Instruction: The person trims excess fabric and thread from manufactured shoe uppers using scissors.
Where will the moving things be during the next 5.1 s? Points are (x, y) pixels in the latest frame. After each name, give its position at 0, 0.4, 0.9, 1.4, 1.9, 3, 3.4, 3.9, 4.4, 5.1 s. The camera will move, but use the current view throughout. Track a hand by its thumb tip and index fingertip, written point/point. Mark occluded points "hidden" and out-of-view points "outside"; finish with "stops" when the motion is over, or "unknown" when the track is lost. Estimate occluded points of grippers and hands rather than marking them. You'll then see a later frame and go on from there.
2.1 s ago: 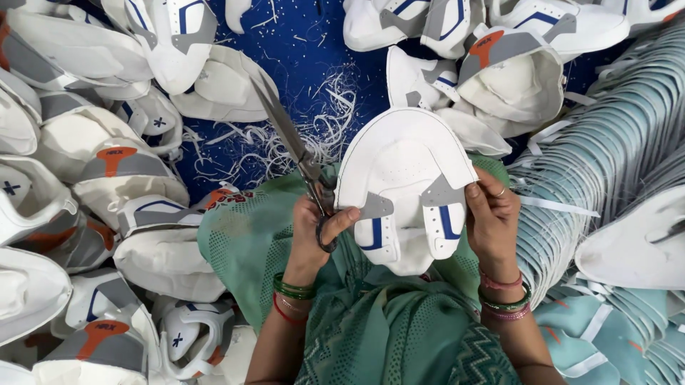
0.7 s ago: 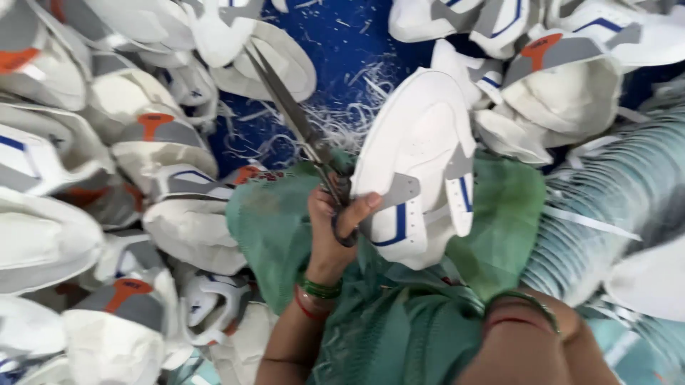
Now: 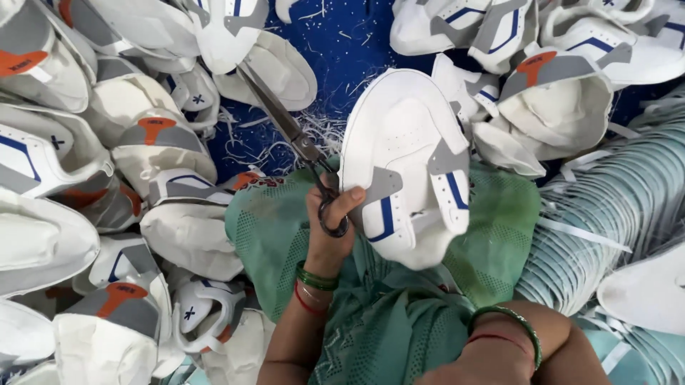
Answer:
large metal scissors: (306, 149) (427, 247) (424, 259) (309, 229) (321, 183) (312, 172) (312, 174) (315, 188) (364, 236) (362, 238)
white shoe upper with grey, blue and orange trim: (407, 166) (403, 180) (391, 170) (439, 167) (454, 158) (450, 178) (448, 184) (423, 161) (466, 146) (437, 160)
left hand: (354, 191)/(351, 181) (384, 233)/(395, 215) (376, 245)/(390, 227) (374, 228)/(350, 216) (359, 230)/(354, 215) (377, 222)/(371, 189) (373, 221)/(364, 201) (383, 230)/(369, 215) (317, 251)/(318, 232) (322, 247)/(328, 232)
right hand: (555, 367)/(490, 312) (460, 163)/(412, 169) (466, 174)/(436, 165) (506, 191)/(452, 176) (503, 192)/(478, 175) (502, 199)/(530, 152) (494, 203)/(530, 159) (433, 230)/(431, 197) (446, 231)/(461, 199) (450, 247)/(448, 213)

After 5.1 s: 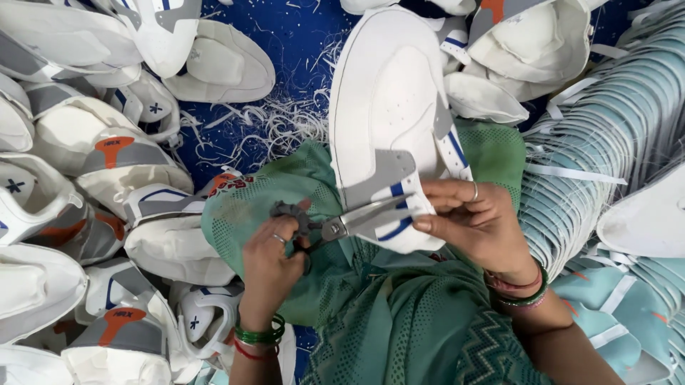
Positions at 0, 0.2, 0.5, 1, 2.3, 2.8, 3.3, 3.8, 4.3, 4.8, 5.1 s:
large metal scissors: (334, 229) (330, 224) (334, 226) (325, 221) (291, 201) outside (300, 190) (323, 204) (354, 205) (394, 207) (401, 212)
white shoe upper with grey, blue and orange trim: (394, 134) (405, 128) (393, 129) (391, 134) (336, 199) hidden hidden hidden hidden hidden hidden
white shoe upper with grey, blue and orange trim: (485, 99) (485, 99) (485, 99) (485, 99) (485, 99) (485, 99) (485, 99) (487, 99) (490, 116) (473, 175) (455, 174)
left hand: (295, 245)/(296, 230) (285, 247)/(289, 230) (286, 249)/(289, 233) (277, 236)/(279, 222) (326, 224)/(304, 231) outside (335, 207)/(325, 197) (354, 225)/(343, 210) (381, 245)/(375, 213) (385, 241)/(382, 227) (384, 249)/(379, 229)
right hand: (423, 224)/(415, 188) (423, 215)/(420, 175) (417, 219)/(413, 180) (421, 219)/(410, 178) (385, 232)/(369, 202) unknown

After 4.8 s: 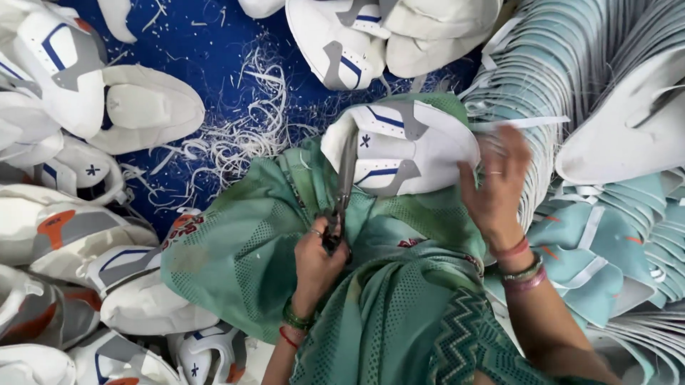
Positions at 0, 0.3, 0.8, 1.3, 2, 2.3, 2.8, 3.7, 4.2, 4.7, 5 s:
large metal scissors: (341, 200) (351, 202) (361, 198) (341, 201) (357, 198) (364, 191) (331, 178) (362, 138) (347, 178) (357, 184) (359, 183)
white shoe upper with grey, blue and orange trim: (401, 148) (388, 150) (383, 146) (380, 146) (376, 147) (376, 146) (389, 144) (432, 140) stops
left hand: (343, 236)/(335, 223) (345, 244)/(334, 225) (331, 223)/(329, 208) (326, 236)/(318, 216) (332, 225)/(327, 208) (336, 217)/(333, 205) (326, 220)/(316, 209) (382, 175)/(372, 164) (323, 203)/(316, 181) (323, 198)/(323, 183) (325, 198)/(324, 182)
right hand: (462, 162)/(502, 138) (413, 170)/(408, 149) (409, 158)/(410, 156) (421, 154)/(414, 142) (416, 153)/(405, 144) (409, 150)/(407, 147) (377, 190)/(361, 156) (490, 131)/(493, 120) (422, 167)/(415, 160) stops

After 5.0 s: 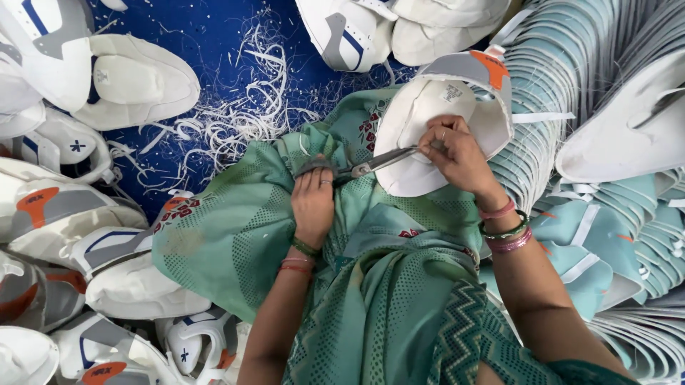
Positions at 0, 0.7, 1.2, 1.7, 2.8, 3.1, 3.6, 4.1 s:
large metal scissors: (362, 169) (365, 167) (365, 112) (317, 125) (284, 202) (284, 192) (286, 193) (243, 206)
white shoe upper with grey, blue and orange trim: (442, 121) (449, 119) (444, 128) (419, 114) (390, 114) (408, 89) (411, 88) (390, 101)
left hand: (326, 183)/(325, 166) (331, 182)/(332, 168) (392, 141)/(380, 131) (369, 165)/(350, 165) (239, 217)/(237, 205) (227, 212)/(229, 198) (236, 219)/(235, 203) (292, 218)/(264, 197)
right hand: (425, 150)/(424, 145) (439, 134)/(438, 134) (521, 190)/(522, 183) (456, 137)/(434, 114) (402, 120)/(401, 88) (414, 115)/(439, 70) (417, 117)/(441, 70) (444, 112)/(417, 88)

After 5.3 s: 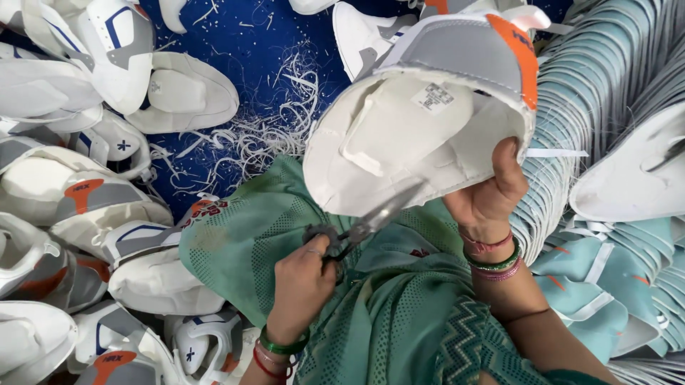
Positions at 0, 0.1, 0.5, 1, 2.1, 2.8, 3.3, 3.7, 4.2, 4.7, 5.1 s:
large metal scissors: (359, 230) (351, 233) (359, 224) (353, 224) (279, 195) (316, 206) (337, 205) (369, 196) (376, 196) (384, 206) (400, 187)
white shoe upper with grey, blue and orange trim: (426, 118) (428, 116) (425, 121) (431, 115) (398, 144) (409, 140) (415, 131) (456, 158) (465, 153) (465, 153) (460, 150)
left hand: (330, 261)/(330, 240) (328, 262)/(324, 236) (321, 253)/(322, 231) (322, 251)/(320, 230) (328, 211)/(302, 200) (320, 233)/(312, 213) (352, 236)/(349, 220) (367, 230)/(364, 217) (367, 234)/(366, 215) (361, 233)/(358, 210) (362, 200)/(365, 180)
right hand: (511, 145)/(477, 103) (513, 145)/(479, 102) (512, 155)/(479, 116) (521, 143)/(487, 95) (484, 153)/(450, 103) (492, 160)/(413, 122) (446, 147)/(443, 140) (464, 179)/(464, 174) (576, 140)/(618, 124) (547, 153)/(542, 147) (467, 176)/(468, 168)

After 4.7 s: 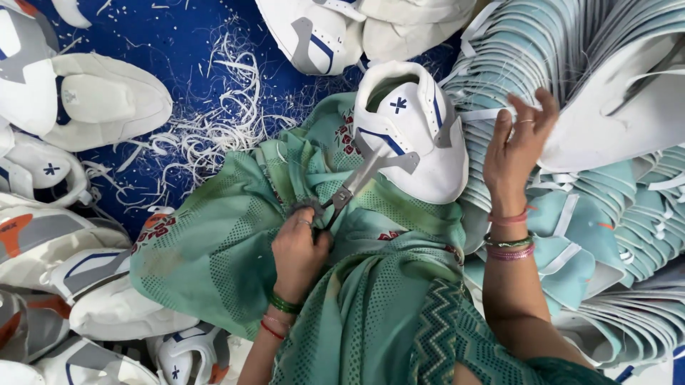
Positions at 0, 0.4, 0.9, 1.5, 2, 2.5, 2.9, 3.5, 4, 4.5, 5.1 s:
large metal scissors: (341, 198) (354, 176) (355, 177) (289, 189) (291, 192) (281, 218) (292, 219) (295, 225) (299, 219) (299, 223) (315, 222)
white shoe upper with grey, blue and orange trim: (412, 130) (409, 127) (408, 132) (393, 110) (358, 131) (381, 114) (378, 110) (376, 108) (368, 112) (366, 112) (360, 90)
left hand: (323, 230)/(315, 208) (317, 197)/(316, 175) (318, 197)/(317, 181) (333, 220)/(318, 193) (324, 221)/(305, 201) (262, 256)/(239, 235) (282, 258)/(269, 236) (296, 262)/(283, 241) (292, 265)/(273, 233) (300, 266)/(293, 248) (322, 262)/(317, 252)
right hand: (496, 116)/(491, 111) (421, 152)/(420, 144) (440, 146)/(441, 142) (409, 156)/(427, 110) (403, 159)/(409, 159) (401, 162)/(408, 122) (400, 165)/(412, 119) (436, 129)/(416, 124) (435, 115)/(387, 100) (418, 161)/(376, 115) (357, 204)/(350, 188)

